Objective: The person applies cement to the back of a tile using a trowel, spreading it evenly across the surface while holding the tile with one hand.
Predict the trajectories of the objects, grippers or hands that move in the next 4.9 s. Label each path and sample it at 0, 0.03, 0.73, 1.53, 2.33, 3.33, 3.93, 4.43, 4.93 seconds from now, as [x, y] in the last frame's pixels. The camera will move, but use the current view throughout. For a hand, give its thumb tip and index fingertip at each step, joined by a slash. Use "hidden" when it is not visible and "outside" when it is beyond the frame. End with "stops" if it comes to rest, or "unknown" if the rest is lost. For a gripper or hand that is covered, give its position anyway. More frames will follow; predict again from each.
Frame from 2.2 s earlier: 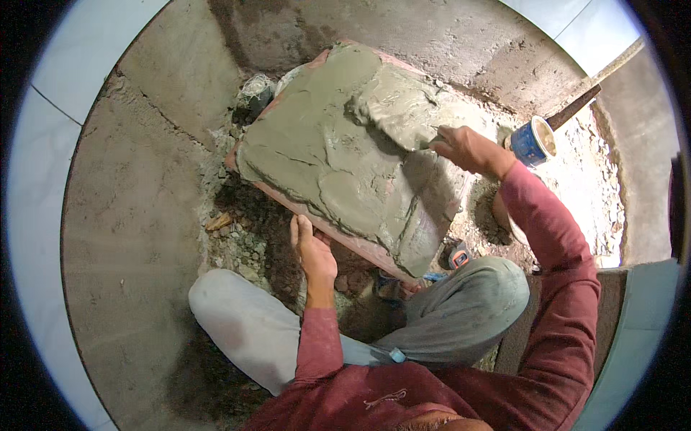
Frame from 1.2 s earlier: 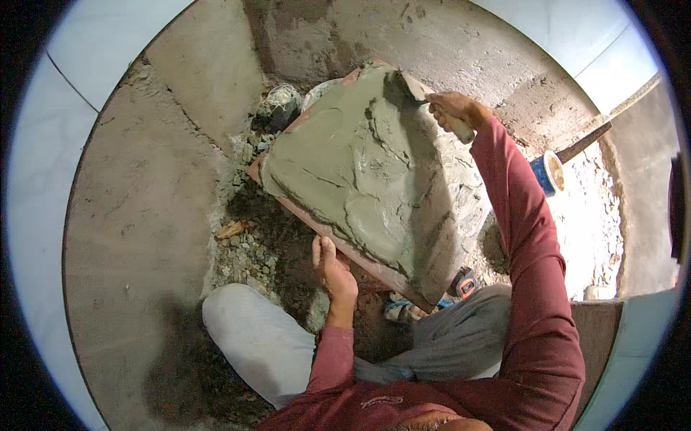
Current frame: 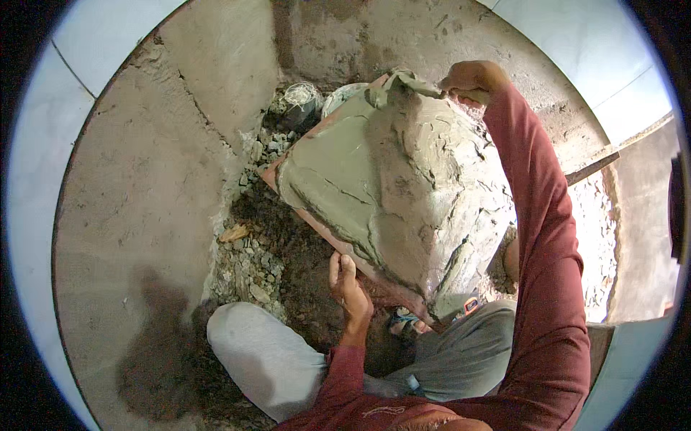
large square tile coated with cement: [394, 189] [393, 189] [393, 189] [391, 193] [403, 196] [411, 193] [414, 196] stops
metal trowel with wooden handle: [437, 93] [436, 92] [417, 137] [434, 177] [470, 160] [516, 180] [496, 266] [508, 279] [495, 254]
left hand: [345, 258]/[346, 248] [345, 258]/[345, 249] [346, 259]/[346, 248] [345, 254]/[344, 245] [348, 250]/[346, 238] [334, 250]/[325, 237] [331, 251]/[322, 237] [333, 252]/[326, 238] [339, 252]/[330, 236]
right hand: [440, 86]/[456, 97] [439, 83]/[454, 95] [422, 129]/[431, 143] [446, 175]/[453, 184] [483, 171]/[486, 169] [525, 182]/[531, 193] [504, 289]/[506, 276] [520, 299]/[520, 289] [498, 278]/[502, 268]

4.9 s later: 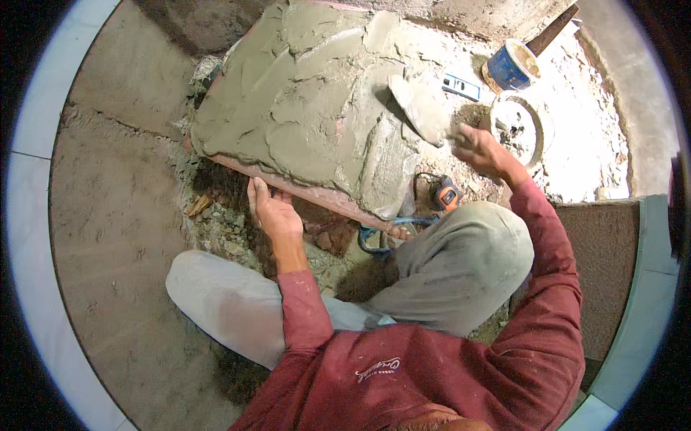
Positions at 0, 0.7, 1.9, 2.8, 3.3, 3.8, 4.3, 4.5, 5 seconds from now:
metal trowel with wooden handle: [443, 129] [461, 87] [549, 136] [534, 153] [527, 149] [530, 160] [436, 89] [399, 65] [398, 155]
left hand: [256, 180]/[254, 171] [256, 181]/[254, 173] [249, 184]/[249, 173] [250, 183]/[247, 176] [249, 185]/[244, 178] [249, 189]/[244, 182] [255, 181]/[254, 173] [256, 183]/[258, 171] [261, 183]/[262, 173]
right hand: [457, 155]/[460, 144] [484, 102]/[484, 87] [563, 136]/[562, 143] [542, 163]/[542, 159] [538, 151]/[538, 156] [539, 167]/[534, 165] [469, 118]/[472, 105] [436, 100]/[440, 86] [427, 145]/[436, 158]

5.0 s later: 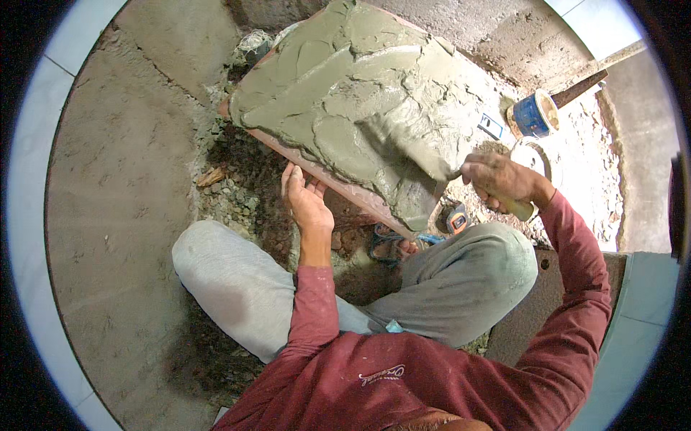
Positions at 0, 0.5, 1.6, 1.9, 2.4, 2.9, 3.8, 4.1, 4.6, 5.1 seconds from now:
large square tile coated with cement: [356, 108] [354, 105] [347, 112] [344, 111] [350, 113] [357, 109] [359, 107] [359, 105] [367, 124] [375, 104]
metal trowel with wooden handle: [449, 172] [456, 106] [401, 134] [416, 129] [477, 143] [562, 182] [546, 200] stops
left hand: [295, 168]/[295, 158] [295, 168]/[296, 158] [297, 169]/[294, 160] [295, 168]/[294, 161] [293, 167]/[293, 159] [290, 169]/[297, 157] [242, 79]/[260, 70] [233, 71]/[257, 54] [228, 92]/[234, 82] [127, 71]/[143, 34]
right hand: [468, 171]/[470, 183] [464, 117]/[464, 119] [418, 130]/[431, 141] [436, 119]/[437, 123] [502, 156]/[501, 144] [569, 191]/[573, 189] [489, 116]/[477, 109] [486, 112]/[462, 106] [504, 95]/[482, 90] [598, 92]/[567, 72]

